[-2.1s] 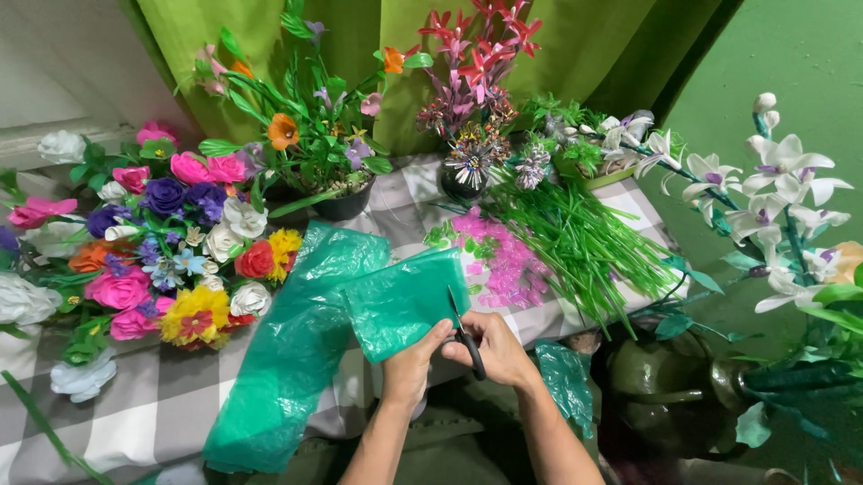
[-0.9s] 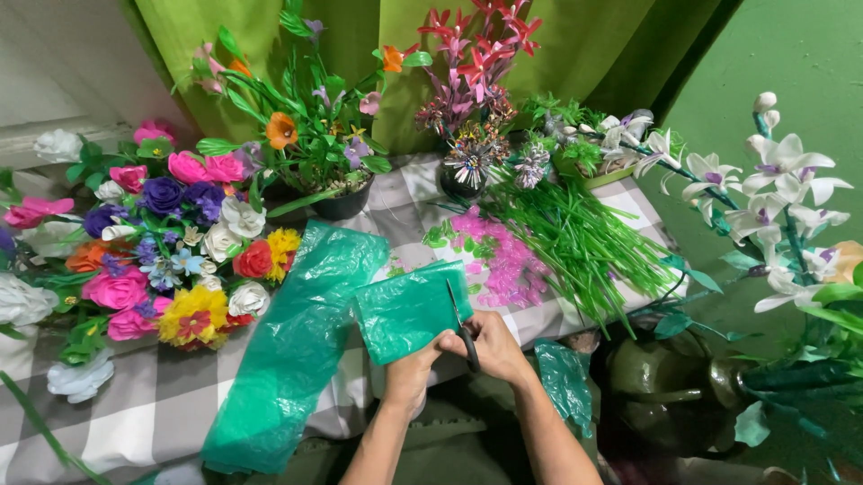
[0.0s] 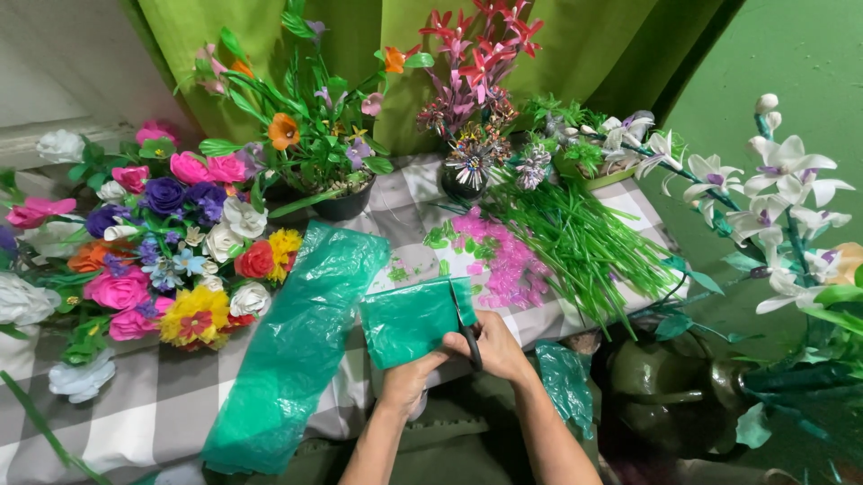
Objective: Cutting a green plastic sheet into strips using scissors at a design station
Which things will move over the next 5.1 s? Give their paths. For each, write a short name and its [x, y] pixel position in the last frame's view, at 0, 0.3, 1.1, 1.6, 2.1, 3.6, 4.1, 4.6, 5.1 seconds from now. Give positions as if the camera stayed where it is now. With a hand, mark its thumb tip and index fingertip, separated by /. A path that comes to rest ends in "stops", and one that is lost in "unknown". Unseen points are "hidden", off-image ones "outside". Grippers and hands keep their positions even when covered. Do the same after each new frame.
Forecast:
black-handled scissors: [464, 330] [464, 331] [476, 319] [479, 290] [455, 296] [442, 325] stops
folded green plastic sheet: [414, 321] [415, 321] [406, 319] [403, 308] [382, 286] [368, 279] [376, 278] [378, 283] [386, 288]
green plastic strip: hidden hidden [481, 290] [499, 279] [471, 281] [447, 289] stops
left hand: [453, 348]/[448, 335] [451, 347]/[448, 330] [447, 344]/[445, 336] [435, 329]/[422, 303] [417, 304]/[403, 295] [410, 291]/[390, 286] [417, 292]/[397, 288] [417, 297]/[399, 292] [430, 310]/[407, 297]
right hand: [446, 337]/[474, 336] [444, 338]/[474, 340] [451, 313]/[454, 322] [449, 310]/[458, 292] [455, 291]/[431, 291] [425, 357]/[431, 319] [426, 347]/[435, 323] [422, 349]/[434, 333] [422, 349]/[435, 336]

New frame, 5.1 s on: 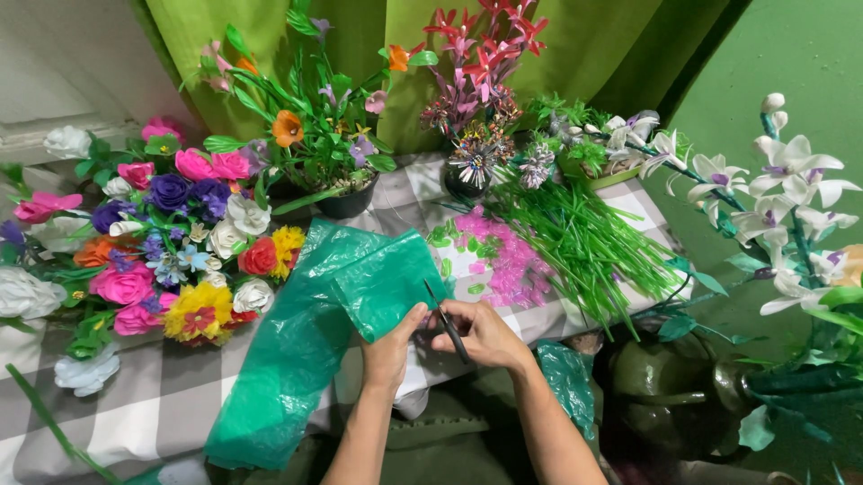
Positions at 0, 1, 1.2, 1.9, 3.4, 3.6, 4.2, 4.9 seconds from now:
black-handled scissors: [446, 321] [449, 323] [453, 322] [454, 319] [467, 290] [470, 286] [449, 322] [446, 330]
folded green plastic sheet: [388, 284] [400, 293] [404, 298] [408, 306] [400, 294] [397, 290] [386, 277] [392, 280]
left hand: [432, 306]/[409, 293] [444, 312]/[437, 309] [440, 315]/[438, 317] [440, 330]/[427, 310] [441, 315]/[432, 305] [440, 309]/[429, 300] [419, 294]/[383, 283] [426, 297]/[394, 288]
right hand: [423, 345]/[437, 332] [433, 339]/[445, 331] [432, 333]/[450, 327] [435, 330]/[457, 326] [442, 308]/[446, 297] [438, 307]/[447, 286] [430, 357]/[438, 328] [425, 351]/[438, 333]

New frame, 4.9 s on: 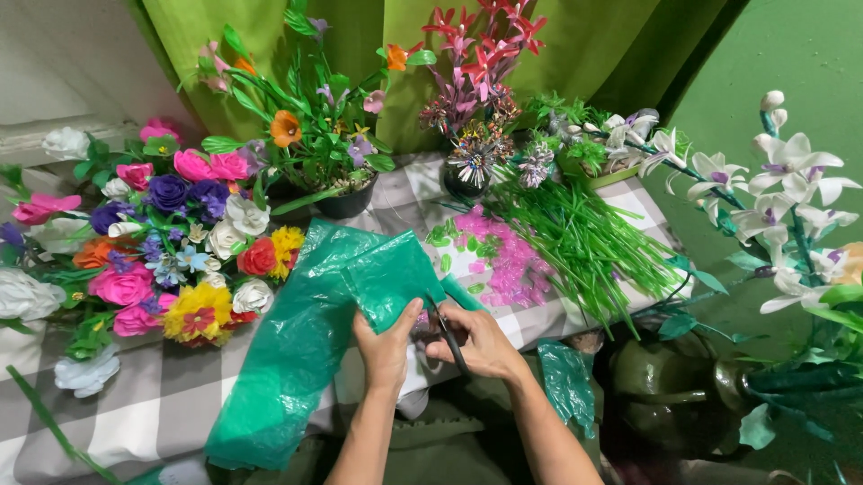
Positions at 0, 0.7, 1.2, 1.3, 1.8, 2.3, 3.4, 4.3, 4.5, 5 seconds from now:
black-handled scissors: [445, 330] [448, 330] [447, 326] [447, 325] [449, 322] [451, 323] [455, 322] [466, 297] [467, 283] [461, 288]
folded green plastic sheet: [391, 280] [398, 285] [401, 288] [401, 289] [407, 294] [412, 302] [419, 312] [400, 294] [394, 286] [394, 286]
green plastic strip: hidden hidden hidden hidden hidden hidden hidden [467, 277] [478, 281] [508, 285]
left hand: [425, 297]/[394, 289] [430, 305]/[402, 295] [437, 311]/[409, 297] [437, 309]/[408, 295] [442, 315]/[416, 301] [438, 325]/[413, 312] [446, 338]/[434, 326] [428, 317]/[399, 299] [434, 299]/[398, 293] [426, 301]/[398, 293]
right hand: [425, 351]/[438, 333] [425, 348]/[446, 338] [432, 343]/[447, 329] [428, 343]/[445, 331] [429, 339]/[447, 324] [431, 334]/[451, 327] [436, 333]/[450, 324] [443, 315]/[466, 258] [447, 303]/[467, 252] [439, 299]/[439, 293]

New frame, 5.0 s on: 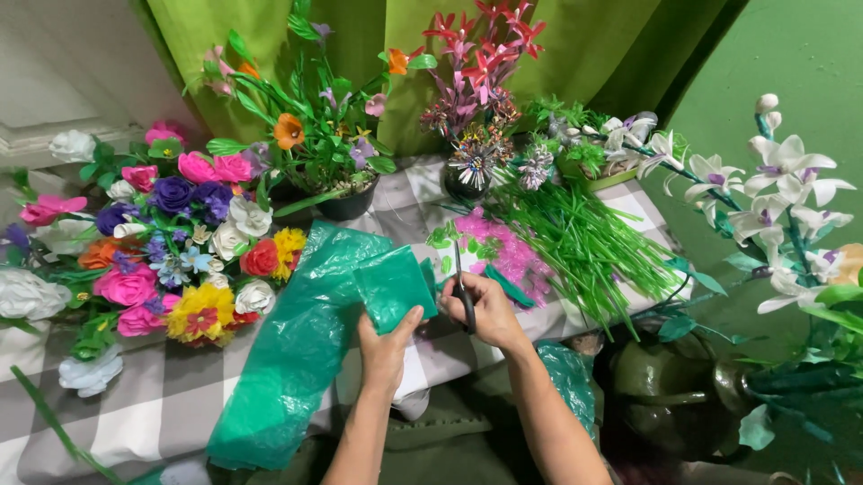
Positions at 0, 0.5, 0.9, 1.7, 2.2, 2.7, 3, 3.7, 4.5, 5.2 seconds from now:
black-handled scissors: [461, 290] [462, 291] [443, 336] [448, 332] stops
folded green plastic sheet: [395, 288] [397, 283] [390, 278] [401, 285] [404, 290] [406, 302] [407, 302] [410, 309] [415, 317] [420, 327]
left hand: [427, 303]/[399, 295] [424, 307]/[401, 293] [417, 301]/[393, 290] [431, 307]/[414, 295] [420, 305]/[405, 292] [429, 309]/[409, 285] [429, 311]/[404, 282] [432, 312]/[401, 272] [418, 305]/[388, 269] [433, 316]/[418, 300]
right hand: [439, 301]/[440, 295] [438, 305]/[439, 301] [425, 358]/[436, 328] [426, 354]/[440, 328] [431, 355]/[446, 331] [424, 360]/[441, 333] [428, 361]/[443, 336] [423, 365]/[447, 340] [422, 365]/[449, 341] [419, 361]/[439, 333]

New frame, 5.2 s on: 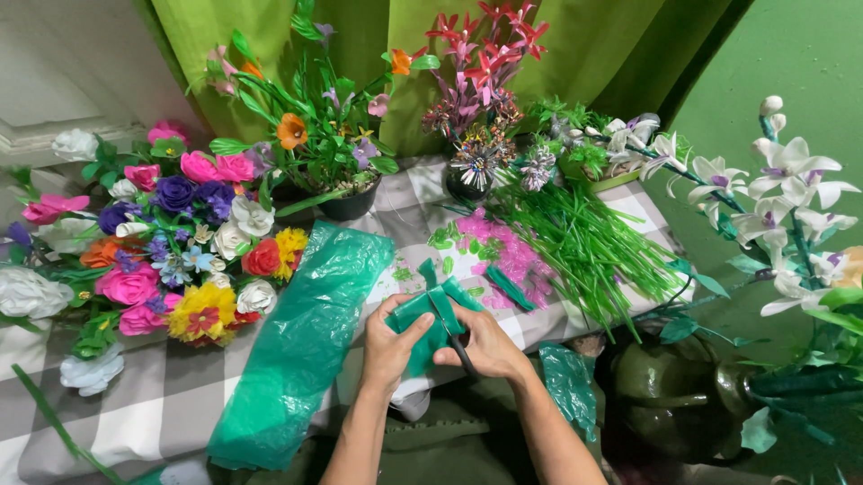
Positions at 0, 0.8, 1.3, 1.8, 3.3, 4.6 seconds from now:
black-handled scissors: [453, 338] [477, 300] [463, 298] [467, 300] [446, 337] [447, 336]
folded green plastic sheet: [422, 327] [412, 315] [410, 302] [406, 293] [391, 285] [409, 297]
left hand: [435, 316]/[420, 300] [425, 301]/[410, 288] [415, 286]/[396, 264] [419, 303]/[381, 266] [396, 303]/[341, 273] [424, 328]/[410, 281]
right hand: [421, 361]/[441, 333] [453, 303]/[472, 265] [433, 315]/[443, 292] [437, 315]/[448, 289] [427, 363]/[442, 346] [430, 363]/[445, 347]

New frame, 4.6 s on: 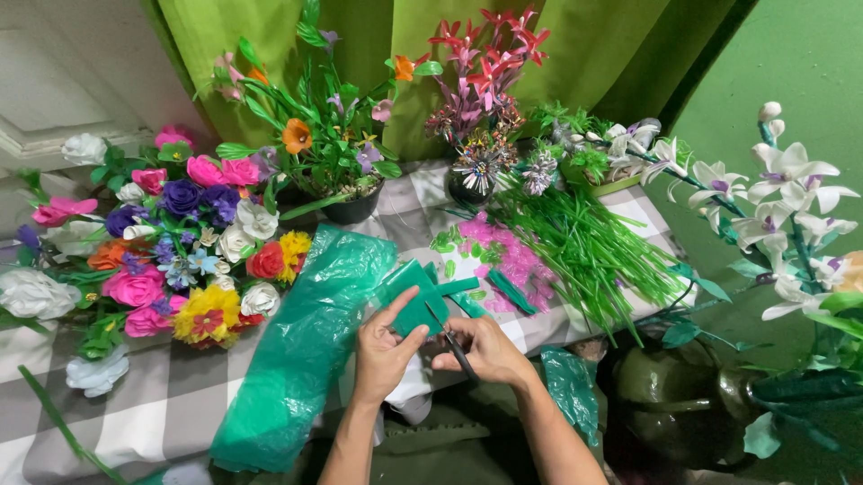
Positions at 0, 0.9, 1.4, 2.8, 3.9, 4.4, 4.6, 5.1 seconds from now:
black-handled scissors: [449, 338] [452, 341] [453, 342] [454, 334] [474, 296] [468, 289] [466, 299] [452, 339]
folded green plastic sheet: [411, 299] [421, 307] [426, 315] [429, 322] [411, 301] [415, 284] stops
left hand: [427, 330]/[412, 284] [426, 328]/[411, 289] [432, 333]/[420, 295] [442, 348]/[437, 309] [419, 311]/[396, 267] [424, 315]/[402, 274] [419, 321]/[397, 277] [418, 321]/[392, 274]
right hand: [433, 365]/[447, 350] [434, 367]/[467, 353] [432, 363]/[445, 351] [431, 347]/[444, 342] [446, 303]/[449, 271] [439, 301]/[446, 280] [438, 318]/[445, 284] [430, 367]/[444, 349]

